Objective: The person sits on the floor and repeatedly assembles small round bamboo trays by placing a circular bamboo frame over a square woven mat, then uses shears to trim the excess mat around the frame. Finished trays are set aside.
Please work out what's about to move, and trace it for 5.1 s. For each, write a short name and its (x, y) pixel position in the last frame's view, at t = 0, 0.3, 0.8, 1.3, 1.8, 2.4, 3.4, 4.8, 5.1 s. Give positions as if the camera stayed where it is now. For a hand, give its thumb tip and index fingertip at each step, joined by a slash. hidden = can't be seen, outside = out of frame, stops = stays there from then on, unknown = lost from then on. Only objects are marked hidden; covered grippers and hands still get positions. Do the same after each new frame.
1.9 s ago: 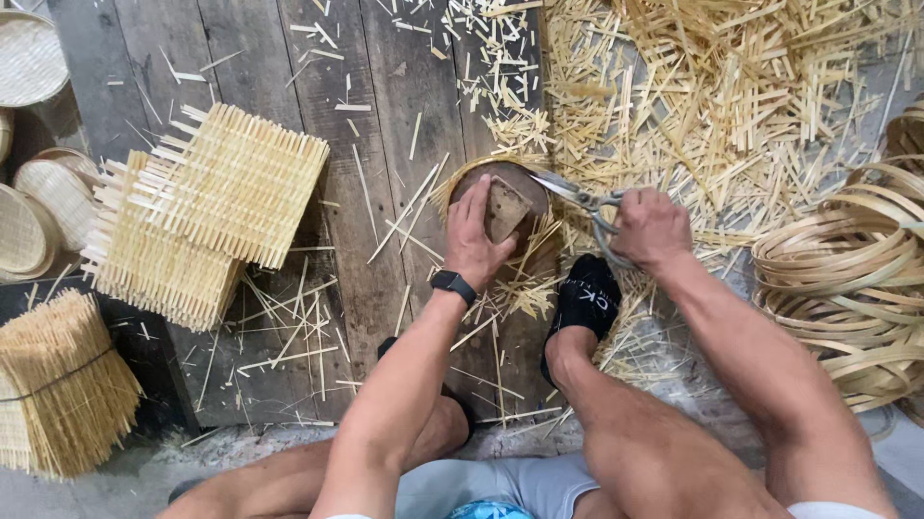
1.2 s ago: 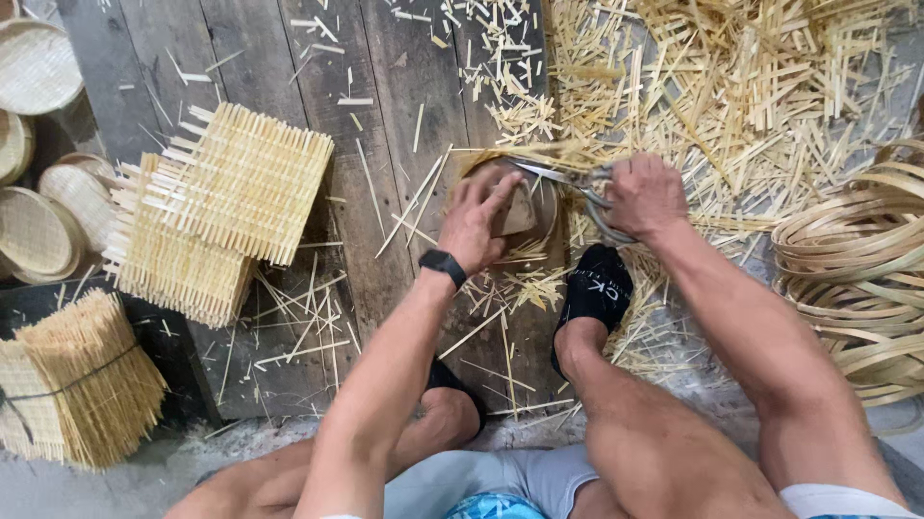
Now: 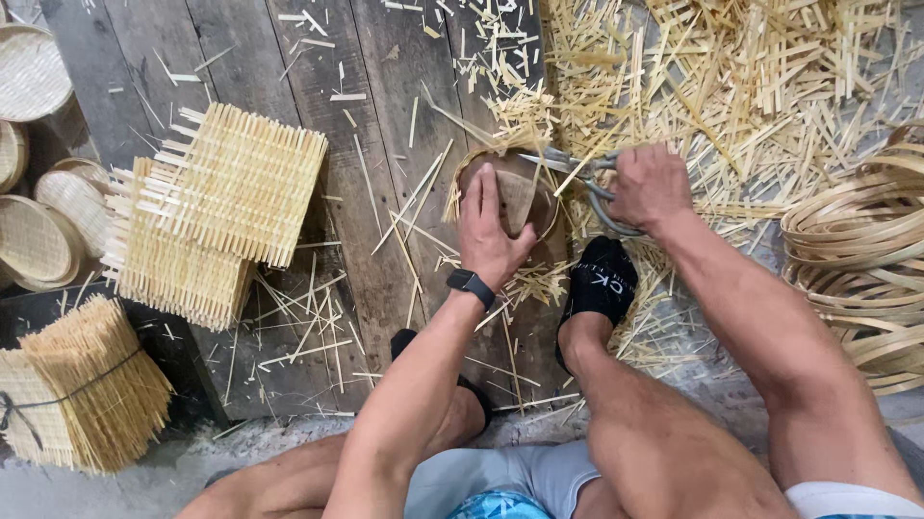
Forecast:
large metal shears: (577, 169) (576, 169) (584, 173) (596, 171) (592, 171) (671, 131) (679, 131) stops
round wooden mold with block handle: (508, 198) (514, 199) (513, 207) (511, 206) (501, 202) (519, 204) (522, 230) (526, 216) (537, 219)
small round bamboo tray: (508, 198) (513, 200) (513, 207) (511, 205) (501, 202) (519, 204) (523, 228) (505, 201) (514, 199)
left hand: (527, 228)/(485, 164) (522, 234)/(501, 160) (503, 247)/(533, 179) (521, 253)/(526, 181) (529, 230)/(486, 161) (536, 226)/(484, 181) (482, 178)/(477, 180) (493, 217)/(490, 206) (499, 216)/(501, 198)
right hand: (615, 183)/(637, 175) (605, 189)/(635, 175) (615, 182)/(636, 181) (631, 172)/(647, 175) (629, 177)/(644, 171) (670, 175)/(710, 147) (562, 223)/(568, 220) (518, 248)/(539, 216) (538, 238)/(543, 214)

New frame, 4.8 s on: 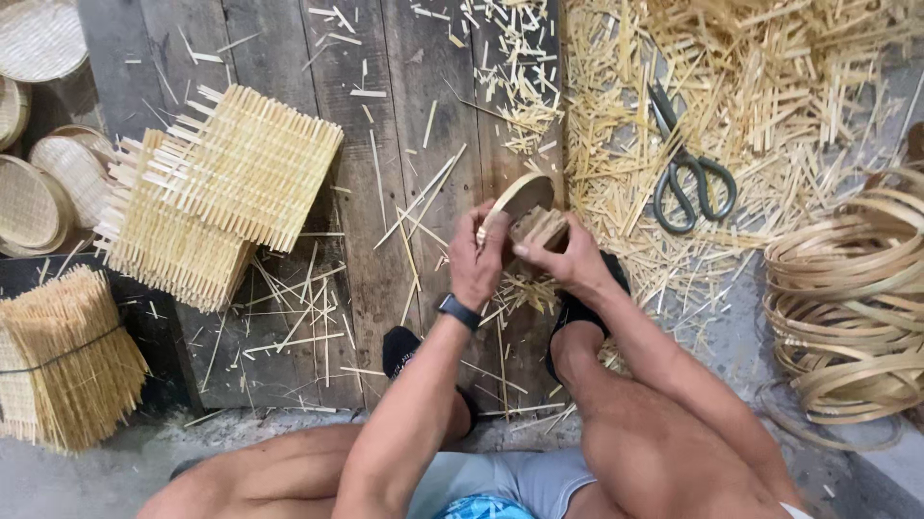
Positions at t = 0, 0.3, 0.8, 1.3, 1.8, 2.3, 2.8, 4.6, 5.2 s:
round wooden mold with block handle: (531, 223) (543, 227) (550, 232) (597, 222) (520, 220) (499, 219) (489, 206) hidden hidden
small round bamboo tray: (514, 206) (524, 204) (500, 216) (412, 48) hidden hidden hidden hidden hidden
square woven bamboo mat: (254, 166) (254, 166) (254, 166) (254, 166) (254, 166) (247, 159) (252, 177) (490, 207) (490, 207)
square woven bamboo mat: hidden hidden hidden hidden hidden hidden (269, 195) (252, 180) (254, 181)
left hand: (502, 220)/(499, 210) (509, 218)/(511, 202) (465, 188)/(478, 196) (373, 120)/(369, 115) (483, 203)/(473, 187) (289, 188)/(283, 175) (260, 236)/(257, 221) (350, 205)/(331, 194) (346, 206)/(332, 194)
right hand: (523, 251)/(543, 224) (544, 243)/(548, 223) (564, 237)/(560, 223) (635, 226)/(609, 204) (558, 216)/(554, 232) (540, 234)/(531, 238) (549, 238)/(539, 247) outside outside

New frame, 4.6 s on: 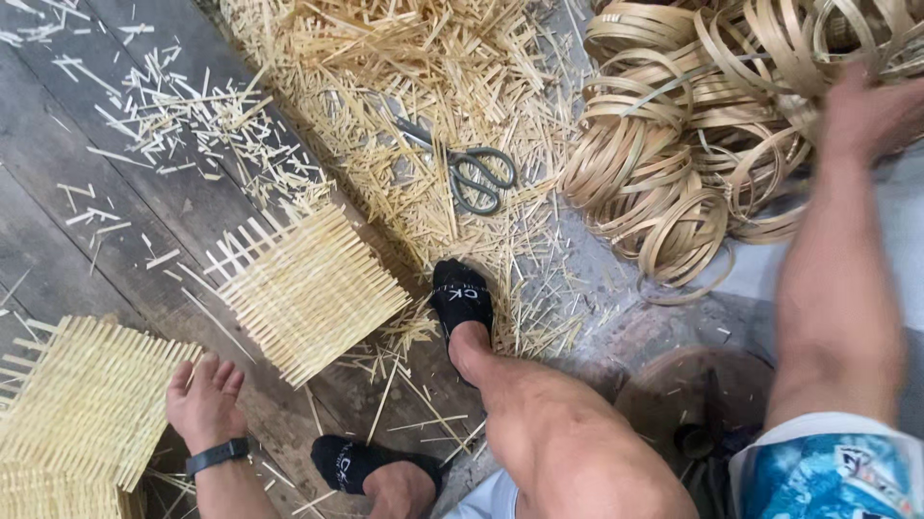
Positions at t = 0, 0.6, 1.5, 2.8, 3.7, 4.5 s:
circular bamboo frame: hidden hidden hidden hidden (521, 61) (551, 98)
tied bundle of bamboo rings: (808, 50) (835, 45) (822, 61) outside hidden outside
left hand: (208, 361)/(188, 361) (198, 366)/(182, 363) (188, 376)/(173, 376) (177, 379)/(170, 376) (176, 405)/(166, 402) (270, 317)/(263, 308)
right hand: (859, 49)/outside (703, 127)/(702, 125) (851, 86)/(879, 89) (910, 52)/outside unknown

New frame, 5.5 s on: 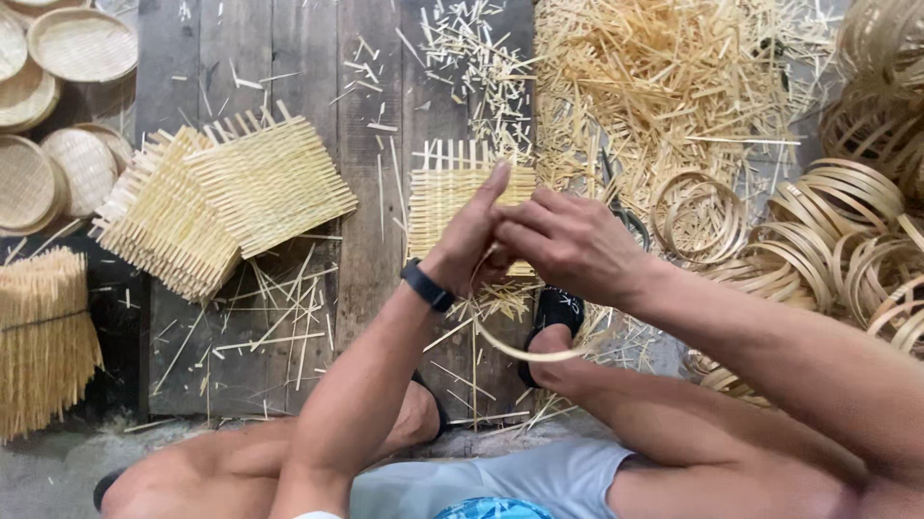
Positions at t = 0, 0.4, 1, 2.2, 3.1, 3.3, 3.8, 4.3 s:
square woven bamboo mat: (465, 209) (465, 209) (465, 209) (465, 209) (472, 215) (477, 206) (475, 218) (480, 221)
circular bamboo frame: (541, 296) (522, 265) (495, 251) (472, 223) (473, 226) (481, 225) stops
left hand: (491, 172)/(508, 231) (451, 177)/(480, 218) (449, 194)/(440, 215) (427, 221)/(421, 216) (434, 216)/(428, 206) (471, 182)/(470, 172) (468, 174)/(469, 176) (467, 179)/(458, 175)
right hand: (520, 238)/(512, 226) (498, 197)/(504, 189) (534, 196)/(558, 220) (514, 217)/(520, 213) (495, 231)/(500, 200) (456, 267)/(453, 205) (470, 212)/(479, 193) (516, 162)/(508, 185)

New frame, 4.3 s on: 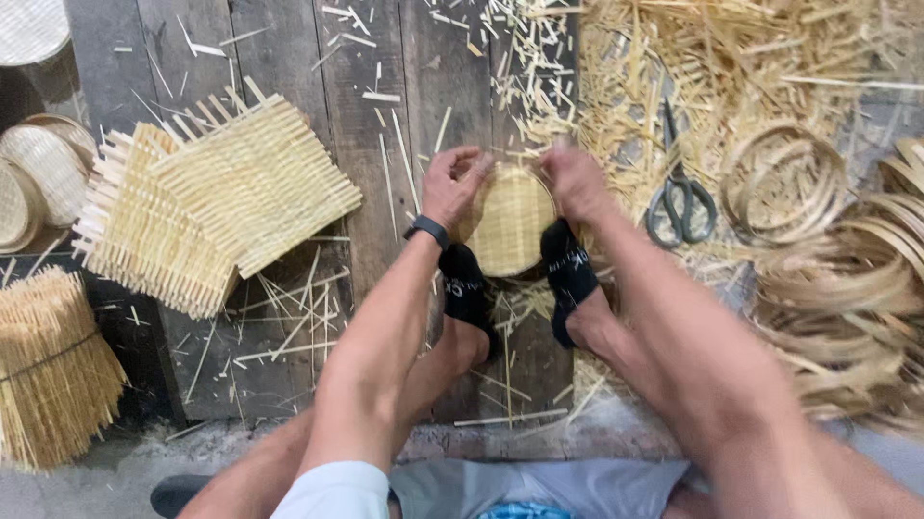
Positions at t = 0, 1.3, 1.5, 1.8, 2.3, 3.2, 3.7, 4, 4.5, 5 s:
large metal shears: (677, 179) (668, 209) (582, 238) (613, 242) (605, 215) (602, 192) (595, 191) stops
round wooden mold with block handle: hidden (508, 202) (512, 202) (510, 203) (528, 203) (533, 208) (534, 213) (535, 220) stops
square woven bamboo mat: (510, 216) (521, 198) (525, 199) (523, 201) (542, 202) (556, 204) (557, 209) (556, 216) stops
circular bamboo frame: (510, 219) (508, 202) (512, 202) (510, 203) (528, 203) (533, 208) (534, 213) (535, 220) stops
left hand: (492, 163)/(480, 154) (538, 227)/(515, 162) (536, 231)/(515, 165) (543, 233)/(487, 171) (559, 225)/(495, 179) (534, 247)/(530, 167) (557, 242)/(556, 189) (548, 263)/(563, 211) (537, 253)/(525, 184) (542, 246)/(518, 187)
right hand: (555, 140)/(543, 165) (635, 246)/(639, 261) (572, 256)/(578, 271) (597, 262)/(621, 269) (615, 238)/(642, 232) (622, 209)/(647, 199) (622, 204)/(643, 197) (621, 200)/(642, 195) (609, 213)/(637, 202) (615, 212)/(637, 201)

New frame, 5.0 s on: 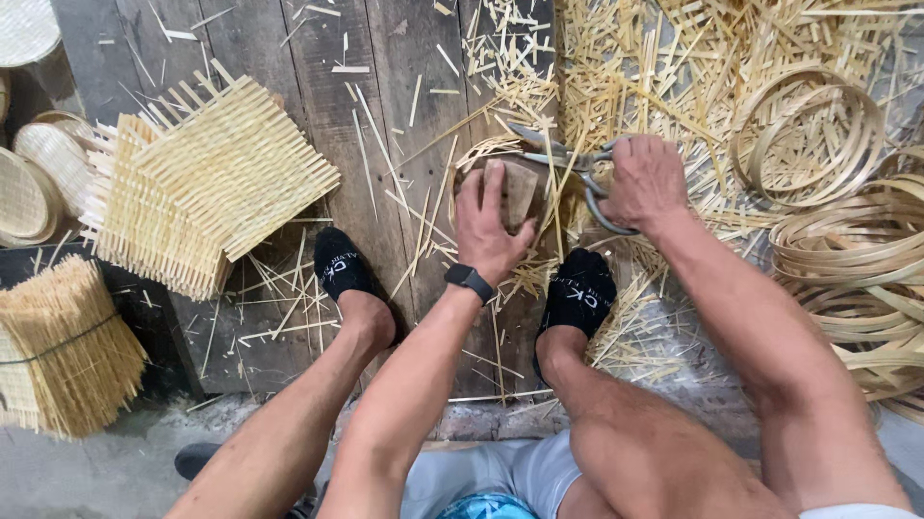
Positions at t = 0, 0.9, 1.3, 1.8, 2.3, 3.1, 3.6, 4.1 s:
large metal shears: (580, 164) (584, 165) (582, 161) (587, 163) (619, 174) (657, 141) stops
round wooden mold with block handle: (507, 195) (508, 191) (505, 189) (502, 186) (500, 190) (523, 211) (519, 204) (519, 190)
square woven bamboo mat: (507, 190) (508, 190) (505, 189) (502, 186) (500, 190) (523, 205) (520, 201) (520, 194)
circular bamboo frame: (507, 195) (508, 191) (505, 189) (502, 186) (500, 190) (523, 205) (520, 201) (520, 194)
left hand: (523, 221)/(490, 160) (505, 232)/(516, 165) (524, 226)/(524, 173) (515, 229)/(513, 163) (499, 178)/(443, 138) (510, 153)/(503, 148) (472, 185)/(468, 179) (478, 203)/(480, 198)
right hand: (608, 181)/(633, 168) (612, 175)/(636, 170) (614, 178)/(636, 170) (606, 176)/(628, 172) (626, 199)/(653, 184) (563, 182)/(568, 180) (564, 210)/(567, 208) (567, 210)/(565, 216)

